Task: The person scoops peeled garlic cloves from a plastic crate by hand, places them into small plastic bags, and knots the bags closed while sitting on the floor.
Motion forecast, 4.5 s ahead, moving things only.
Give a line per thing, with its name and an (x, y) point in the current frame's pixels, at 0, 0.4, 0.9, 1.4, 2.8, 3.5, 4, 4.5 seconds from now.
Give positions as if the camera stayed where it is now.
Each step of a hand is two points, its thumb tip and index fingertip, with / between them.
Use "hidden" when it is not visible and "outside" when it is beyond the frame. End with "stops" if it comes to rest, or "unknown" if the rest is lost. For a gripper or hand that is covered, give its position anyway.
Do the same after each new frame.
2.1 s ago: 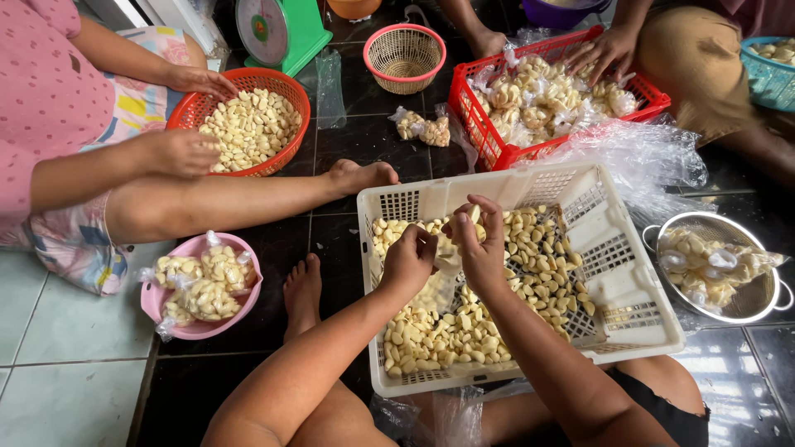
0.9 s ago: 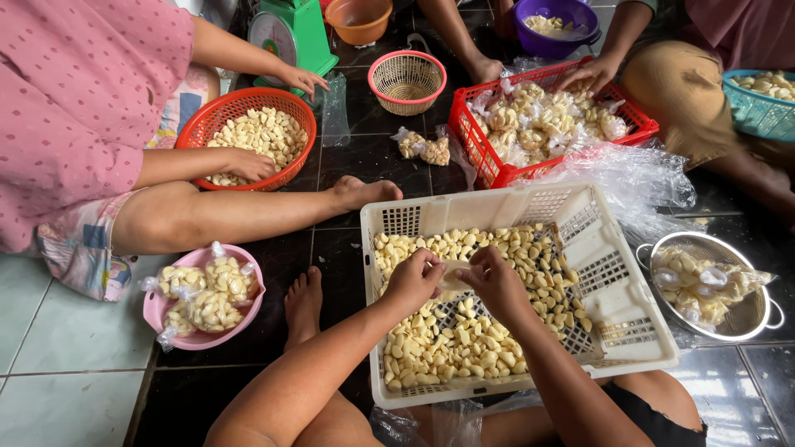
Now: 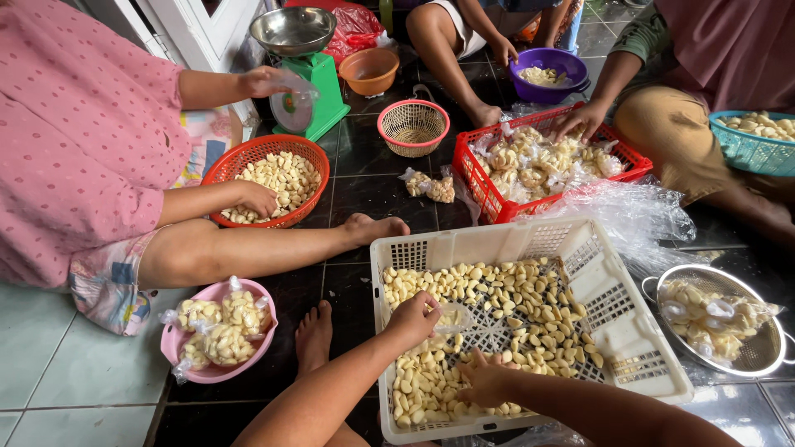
small clear plastic bag: (450, 319) (449, 322) (450, 324) (449, 338) (442, 344) (455, 324) (471, 311) (469, 286)
left hand: (440, 310)/(437, 311) (439, 308)/(435, 314) (443, 311)/(437, 316) (446, 307)/(442, 316) (440, 316)/(441, 316) (464, 318)/(462, 311) (454, 302)/(460, 304) (465, 307)/(446, 278)
right hand: (451, 392)/(452, 361) (462, 391)/(463, 384) (480, 334)/(474, 332) (442, 307)/(445, 296) (450, 329)/(442, 312) (463, 311)/(466, 311) (494, 306)/(490, 266) (477, 283)/(474, 288)

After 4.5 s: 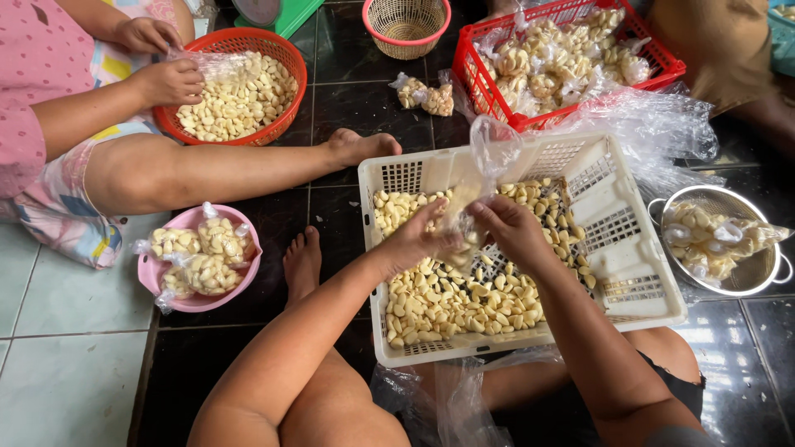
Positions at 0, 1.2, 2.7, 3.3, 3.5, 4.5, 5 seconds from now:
small clear plastic bag: (468, 211) (429, 247) (471, 266) (442, 273) (439, 264) (444, 273) (434, 269)
left hand: (465, 236)/(443, 202) (445, 265)/(415, 258) (476, 288)/(469, 294) (465, 274)/(450, 278) (456, 265)/(450, 282) (473, 253)/(427, 226) (486, 265)/(438, 226)
right hand: (477, 208)/(472, 213) (468, 257)/(466, 254) (498, 228)/(461, 236) (465, 264)/(471, 265) (459, 289)/(457, 286) (473, 242)/(468, 263) (459, 271)/(465, 273)

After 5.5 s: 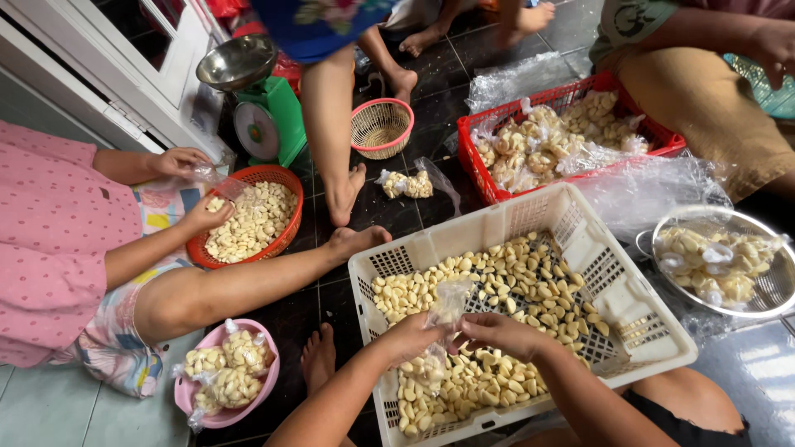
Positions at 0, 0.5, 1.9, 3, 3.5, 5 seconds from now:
small clear plastic bag: (435, 341) (449, 331) (441, 365) (456, 383) (461, 320) (411, 287)
left hand: (457, 331)/(456, 328) (468, 348)/(464, 351) (432, 295)/(444, 309) (457, 353)/(444, 361) (479, 344)/(444, 304) (404, 284)/(425, 275)
right hand: (457, 325)/(448, 335) (458, 320)/(451, 327) (424, 334)/(424, 314) (450, 330)/(446, 339) (464, 294)/(460, 296) (456, 329)/(452, 346)

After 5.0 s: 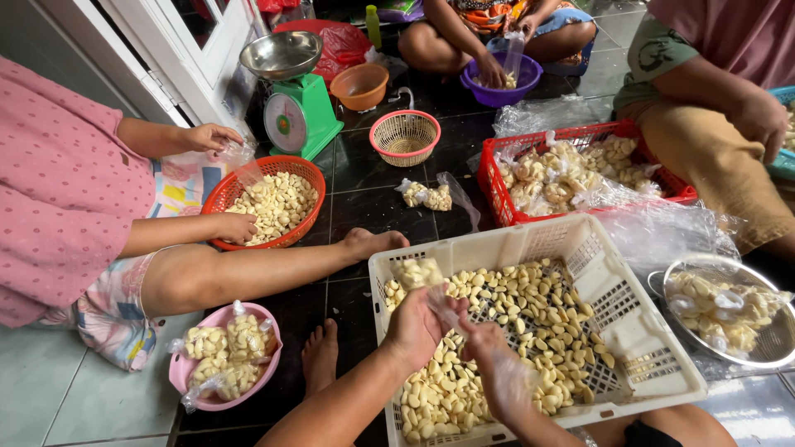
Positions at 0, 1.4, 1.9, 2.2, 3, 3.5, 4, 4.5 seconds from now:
small clear plastic bag: (431, 292) (477, 320) (481, 329) (482, 337) (486, 341) (729, 283) (720, 277) (709, 270)
left hand: (428, 287)/(447, 281) (474, 333)/(458, 270) (480, 333)/(491, 311) (478, 331)/(482, 317) (491, 355)/(490, 311) (472, 330)/(472, 302) (460, 317)/(452, 287) (464, 322)/(468, 304)
right hand: (469, 340)/(464, 357) (479, 340)/(489, 302) (478, 330)/(485, 328) (480, 332)/(490, 329) (492, 341)/(478, 346) (680, 308)/(715, 273) (684, 267)/(690, 261) outside

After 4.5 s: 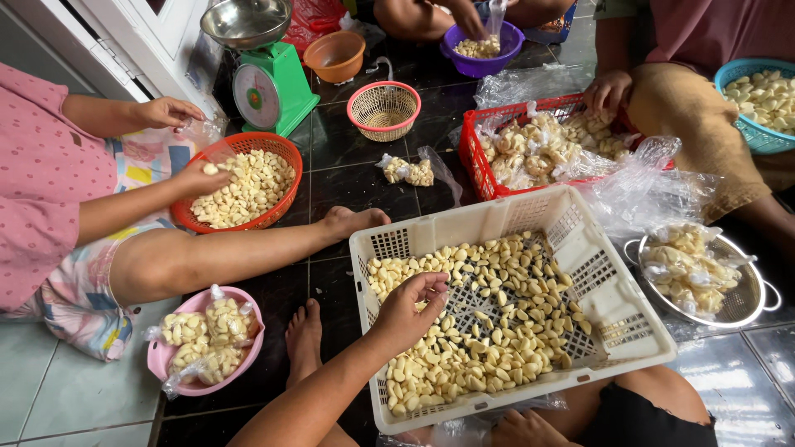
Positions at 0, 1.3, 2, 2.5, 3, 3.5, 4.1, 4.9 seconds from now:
small clear plastic bag: hidden (478, 258) (442, 277) (444, 294) (448, 287) (409, 276) (426, 285) (442, 289)
left hand: (445, 298)/(448, 280) (458, 326)/(466, 306) (458, 296)/(441, 322) (456, 304)/(453, 306) (458, 310)/(452, 322) (425, 294)/(413, 288) (436, 306)/(427, 307) (455, 310)/(443, 309)
right hand: (498, 433)/(500, 436) (500, 261)/(492, 253) (444, 334)/(458, 289) (450, 319)/(456, 293) (473, 298)/(471, 300) (477, 258)/(487, 240) (428, 315)/(429, 298) (451, 282)/(445, 290)

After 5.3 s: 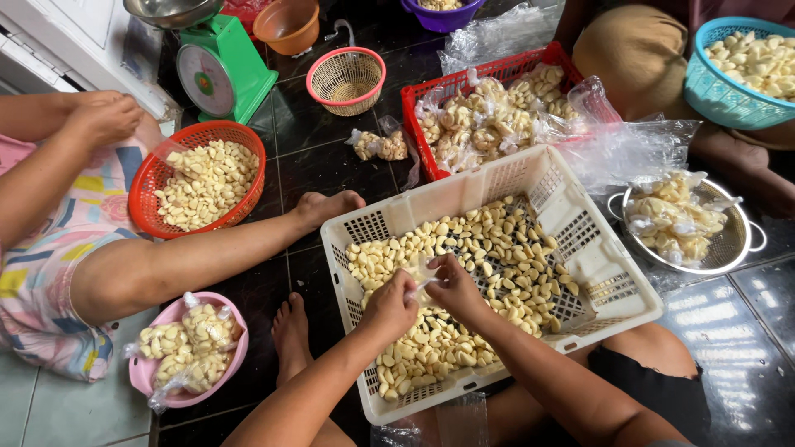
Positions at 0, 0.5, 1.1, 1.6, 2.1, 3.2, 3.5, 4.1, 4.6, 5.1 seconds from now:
small clear plastic bag: (420, 281) (403, 299) (409, 278) (419, 287) (403, 293) (411, 277) (420, 277) (413, 283) (421, 283) (413, 286)
left hand: (413, 308)/(413, 293) (386, 295)/(394, 290) (410, 285)/(402, 267) (419, 284)/(414, 281) (392, 281)/(387, 280) (393, 264)/(385, 261) (404, 270)/(399, 266) (403, 262)/(399, 259) (406, 272)/(402, 271) (406, 266)/(405, 266)
right hand: (429, 288)/(427, 267) (666, 93)/(690, 58) (410, 302)/(410, 265) (412, 285)/(416, 258) (420, 300)/(417, 293) (453, 240)/(459, 236) (417, 227)/(425, 221) (412, 267)/(420, 259) (432, 269)/(435, 258) (418, 281)/(408, 233)

